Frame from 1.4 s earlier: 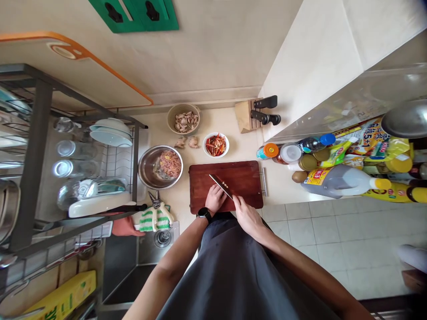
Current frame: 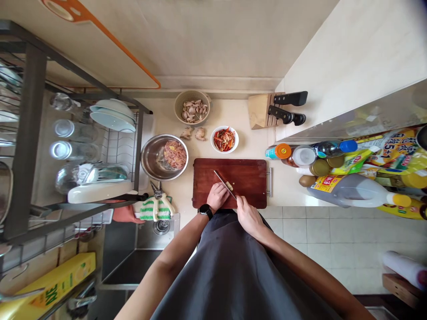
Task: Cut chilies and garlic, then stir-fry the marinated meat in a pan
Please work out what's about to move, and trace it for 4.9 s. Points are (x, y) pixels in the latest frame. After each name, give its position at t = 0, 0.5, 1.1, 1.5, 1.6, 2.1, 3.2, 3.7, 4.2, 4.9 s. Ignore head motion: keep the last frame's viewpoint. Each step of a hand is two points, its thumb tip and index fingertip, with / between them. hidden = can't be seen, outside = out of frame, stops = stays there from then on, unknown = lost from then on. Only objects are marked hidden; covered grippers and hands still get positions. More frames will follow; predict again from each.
left hand: (229, 191)/(231, 189) (228, 191)/(231, 189) (228, 192)/(230, 189) (227, 194)/(229, 190) (227, 195)/(229, 191) (227, 194)/(229, 192) (225, 196)/(229, 193) (225, 196)/(228, 194) (226, 197)/(227, 196) (226, 193)/(229, 191)

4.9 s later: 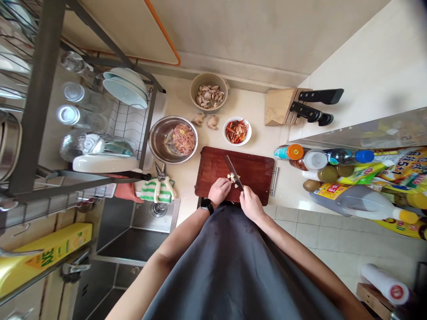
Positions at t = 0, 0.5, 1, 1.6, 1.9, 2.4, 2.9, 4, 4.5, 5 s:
steel cleaver with black handle: (234, 172) (230, 175) (232, 173) (230, 194) (228, 195) (231, 195) (229, 198) (252, 178) (245, 178) (238, 175)
left hand: (230, 186)/(233, 184) (222, 185)/(226, 183) (227, 188)/(234, 184) (230, 187)/(237, 187) (233, 189)/(244, 190) (224, 186)/(234, 187) (240, 190)/(248, 194) (227, 184)/(232, 172) (227, 189)/(232, 183) (232, 188)/(234, 185)
right hand: (242, 192)/(240, 191) (242, 197)/(239, 194) (244, 195)/(241, 190) (248, 196)/(244, 196) (247, 197)/(242, 196) (250, 200)/(244, 198) (245, 203)/(242, 203) (262, 195)/(260, 195) (253, 198)/(250, 198) (250, 199)/(248, 194)

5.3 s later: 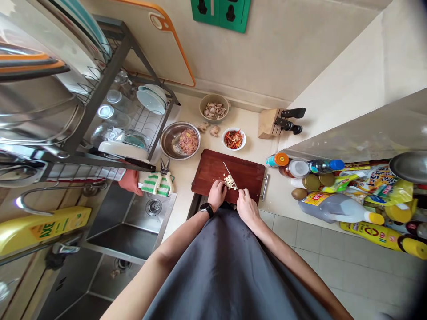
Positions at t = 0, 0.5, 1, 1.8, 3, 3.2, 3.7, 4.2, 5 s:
steel cleaver with black handle: (230, 175) (230, 174) (228, 173) (226, 173) (222, 173) (223, 173) (223, 173) (222, 172) (227, 173)
left hand: (225, 186)/(227, 184) (225, 185)/(228, 184) (225, 185)/(227, 185) (223, 186)/(225, 186) (221, 188)/(223, 189) (221, 189)/(224, 189) (221, 189)/(224, 189) (222, 189)/(224, 186) (224, 190)/(225, 176)
right hand: (240, 197)/(238, 194) (240, 195)/(238, 195) (237, 195)/(236, 193) (235, 194)/(234, 193) (231, 194)/(230, 192) (231, 194)/(231, 192) (231, 193)/(231, 192) (230, 193)/(229, 190) (235, 193)/(232, 193)

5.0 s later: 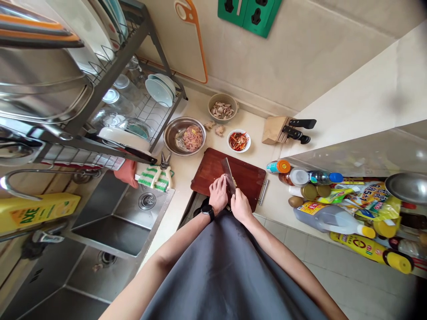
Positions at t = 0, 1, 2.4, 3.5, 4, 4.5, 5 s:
steel cleaver with black handle: (229, 174) (230, 179) (247, 186) (241, 181) (236, 183) (255, 192) (258, 189)
left hand: (224, 191)/(226, 177) (209, 193)/(212, 188) (232, 181)/(235, 181) (225, 178)/(226, 180) (220, 177)/(224, 175) (216, 175)/(218, 173) (213, 173)/(220, 174)
right hand: (235, 195)/(232, 194) (238, 194)/(236, 195) (243, 202)/(242, 204) (238, 199)/(237, 202) (234, 199)/(232, 199) (251, 207)/(249, 211) (256, 204)/(255, 205)

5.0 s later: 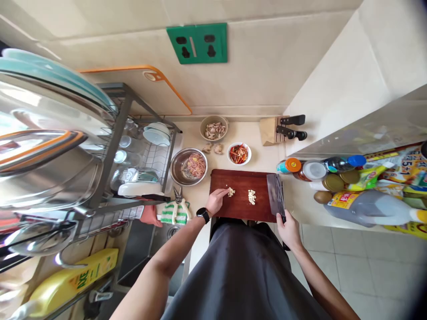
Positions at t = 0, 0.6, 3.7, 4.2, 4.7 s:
steel cleaver with black handle: (276, 196) (265, 186) hidden hidden hidden
left hand: (224, 194)/(231, 192) (228, 207)/(236, 202) unknown
right hand: (278, 213)/(278, 214) (274, 205)/(272, 196) unknown

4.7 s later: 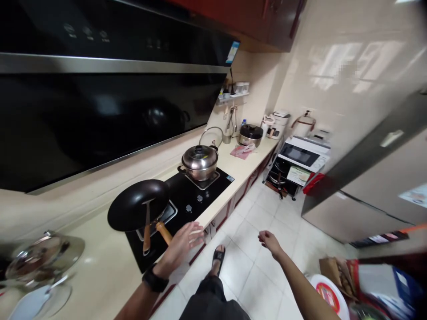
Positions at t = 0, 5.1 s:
lidded steel pot with black handles: (199, 162) (328, 278)
left hand: (193, 223)/(198, 225) (336, 250)/(331, 249)
right hand: (259, 233)/(259, 237) (333, 305)/(329, 307)

